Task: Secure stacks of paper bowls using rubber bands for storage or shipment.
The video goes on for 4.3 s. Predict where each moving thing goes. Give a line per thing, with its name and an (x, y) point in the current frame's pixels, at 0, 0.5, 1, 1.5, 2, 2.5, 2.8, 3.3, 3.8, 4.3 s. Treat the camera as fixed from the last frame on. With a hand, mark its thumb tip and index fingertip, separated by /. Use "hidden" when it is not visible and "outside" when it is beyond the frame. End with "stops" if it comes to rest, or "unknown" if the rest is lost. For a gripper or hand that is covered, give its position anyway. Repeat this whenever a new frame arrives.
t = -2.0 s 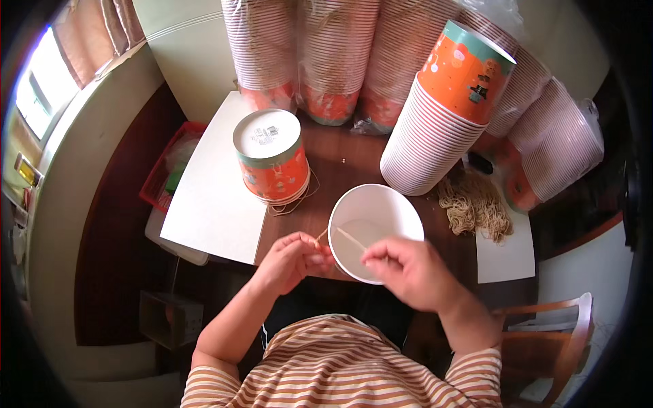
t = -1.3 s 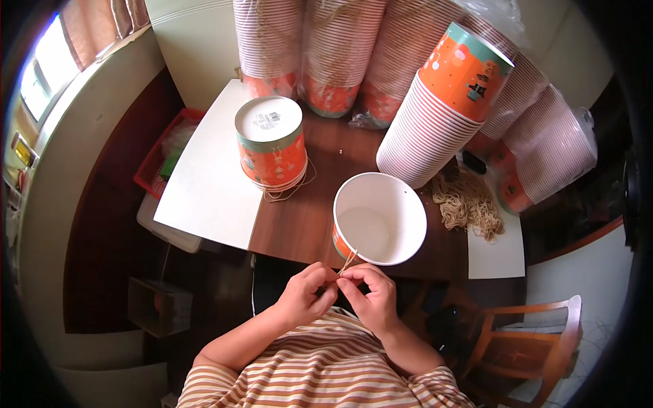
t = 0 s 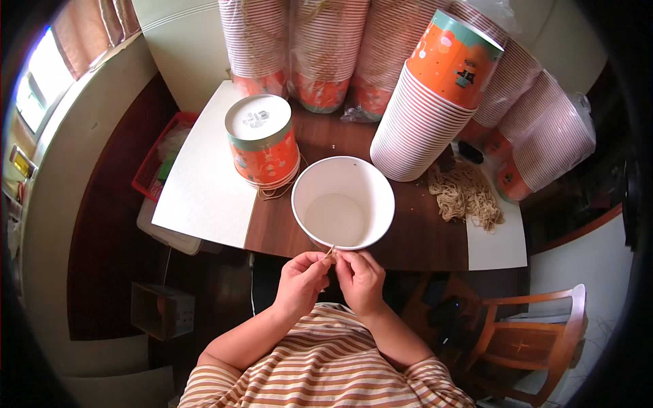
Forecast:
orange paper bowl with white interior: (342, 204) (315, 203) (315, 203) (316, 202) (316, 203) (315, 200) stops
piece of tan string: (330, 253) (323, 253) stops
left hand: (325, 256)/(326, 259) (319, 256)/(320, 264) (320, 262)/(315, 254) (316, 262)/(317, 253) (311, 264)/(311, 261) (310, 262)/(307, 253) (320, 259)/(315, 252) (313, 259)/(311, 256) (312, 260)/(313, 258) (313, 265)/(314, 263)
right hand: (339, 257)/(340, 250) (327, 254)/(321, 253) (334, 254)/(325, 252) (331, 254)/(324, 254) (324, 255)/(317, 251) (328, 248)/(323, 248) (327, 253)/(323, 250) (331, 251)/(327, 246) (324, 254)/(320, 252) (329, 246)/(327, 246)

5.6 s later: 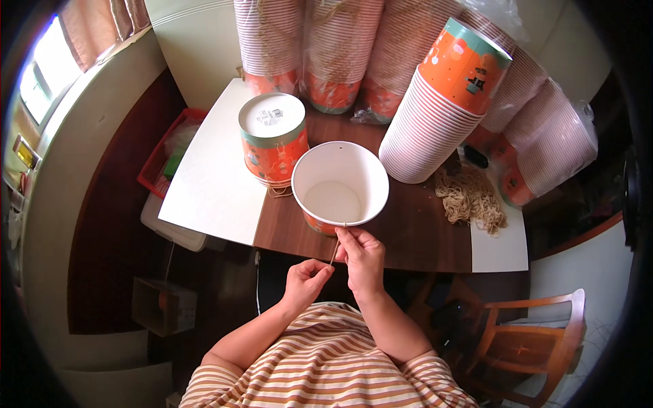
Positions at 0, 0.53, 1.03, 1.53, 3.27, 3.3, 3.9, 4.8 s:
orange paper bowl with white interior: (338, 189) (343, 184) (356, 184) (356, 184) (356, 184) (356, 184) (356, 184) (362, 196)
piece of tan string: (335, 252) (341, 254) (361, 250) (353, 274) (359, 255) (360, 255) (364, 250) (390, 190)
left hand: (331, 267)/(331, 271) (336, 271)/(338, 275) (316, 283)/(330, 300) (308, 285)/(318, 299) (324, 286)/(324, 292) (324, 286)/(324, 292) (331, 292)/(329, 287) (329, 183)/(325, 170)
right hand: (339, 228)/(336, 233) (347, 222)/(345, 230) (321, 308)/(327, 273) (361, 273)/(368, 274) (331, 288)/(331, 280) (331, 287)/(332, 281) (338, 288)/(342, 281) (368, 189)/(369, 189)

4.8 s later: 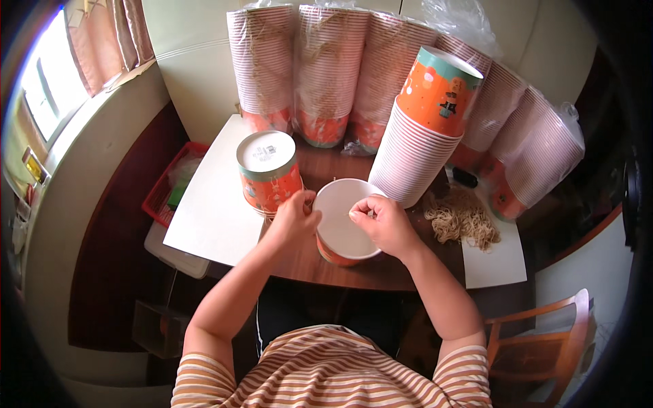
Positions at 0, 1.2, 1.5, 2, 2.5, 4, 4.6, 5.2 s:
orange paper bowl with white interior: (349, 222) (353, 234) (353, 235) (357, 231) (355, 230) (354, 236) (332, 233) (313, 230)
piece of tan string: (371, 214) (386, 232) (386, 232) (321, 263) (337, 259) (360, 237) (324, 258) (309, 244)
left hand: (317, 212)/(313, 200) (306, 239)/(307, 234) (308, 237)/(307, 231) (310, 275)/(313, 274) (317, 258)/(322, 258) (317, 279)/(315, 274) (319, 283)/(316, 278) (313, 282)/(309, 279)
right hand: (350, 215)/(352, 215) (321, 228)/(324, 230) (318, 229)/(320, 232) (342, 281)/(334, 253) (351, 260)/(343, 252) (335, 281)/(337, 277) (334, 281)/(334, 276) (320, 277)/(316, 274)

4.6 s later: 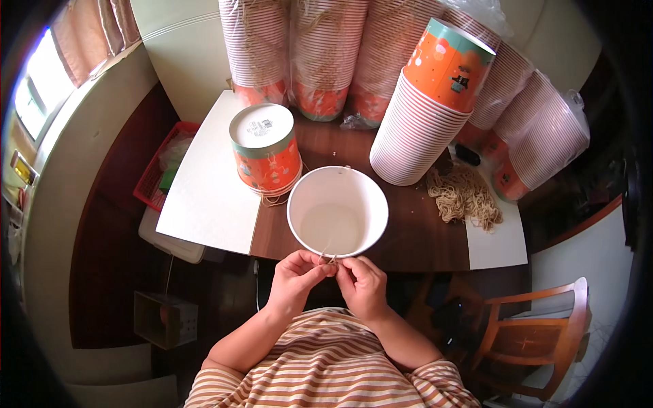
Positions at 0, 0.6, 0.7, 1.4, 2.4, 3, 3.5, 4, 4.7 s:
orange paper bowl with white interior: (337, 212) (315, 209) (314, 209) (310, 210) (311, 210) (295, 209) (296, 210) (300, 210) (306, 210)
piece of tan string: (329, 240) (312, 225) (312, 226) (311, 226) (313, 227) (299, 229) (294, 228) stops
left hand: (325, 267)/(321, 262) (318, 266)/(313, 263) (317, 266)/(312, 263) (314, 268)/(313, 261) (305, 270)/(303, 268) (308, 266)/(310, 266) (307, 267)/(312, 272) (295, 262)/(289, 264) (310, 269)/(310, 263)
right hand: (340, 264)/(340, 259) (325, 260)/(321, 258) (326, 262)/(320, 260) (325, 261)/(317, 257) (321, 258)/(315, 257) (328, 249)/(331, 248) (316, 264)/(314, 261) (318, 253)/(314, 253) (317, 256)/(314, 256)

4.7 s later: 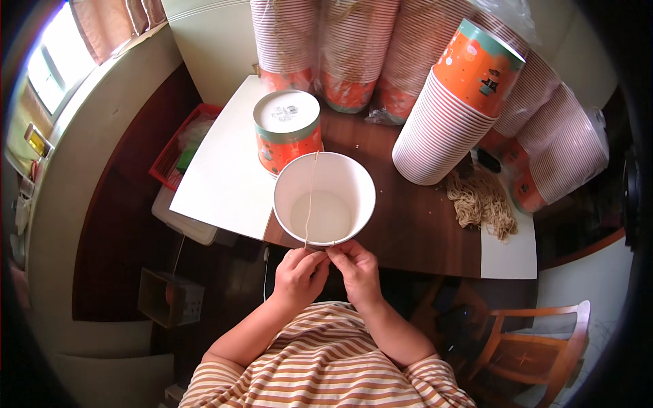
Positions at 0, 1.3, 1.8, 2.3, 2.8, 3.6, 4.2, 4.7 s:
orange paper bowl with white interior: (324, 201) (325, 189) (325, 187) (325, 186) (335, 205) (374, 192) (361, 195) (361, 198)
left hand: (323, 260)/(324, 254) (322, 257)/(325, 250) (323, 257)/(326, 251) (309, 251)/(303, 240) (287, 191)/(287, 178) (324, 254)/(324, 251) (317, 219)/(312, 205) (335, 213)/(332, 217)
right hand: (331, 248)/(329, 248) (330, 236)/(326, 236) (329, 231)/(322, 231) (335, 240)/(332, 234) (379, 216)/(371, 211) (403, 237)/(412, 237) (385, 249)/(397, 247) (381, 249)/(393, 249)

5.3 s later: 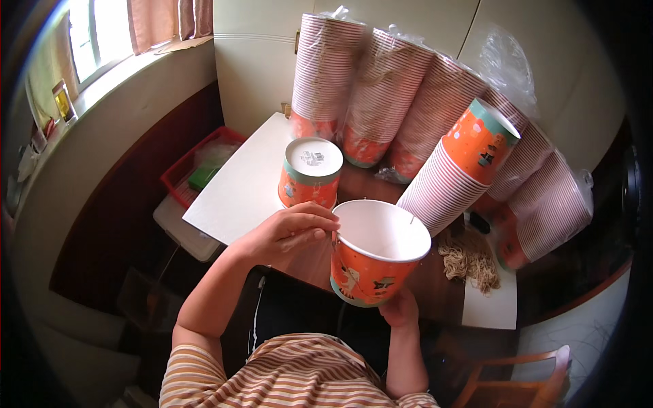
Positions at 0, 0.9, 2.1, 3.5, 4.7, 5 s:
orange paper bowl with white interior: (375, 253) (387, 242) (316, 168) (311, 172) stops
left hand: (324, 232)/(336, 227) (333, 248)/(350, 218) (289, 220)/(285, 201) (291, 224)/(288, 203) (288, 221)/(284, 203) (289, 225)/(290, 213)
right hand: (398, 278)/(386, 267) (412, 274)/(402, 260) (335, 162)/(333, 154) (325, 174)/(327, 169) (392, 147)/(398, 132) (497, 122)/(508, 110)

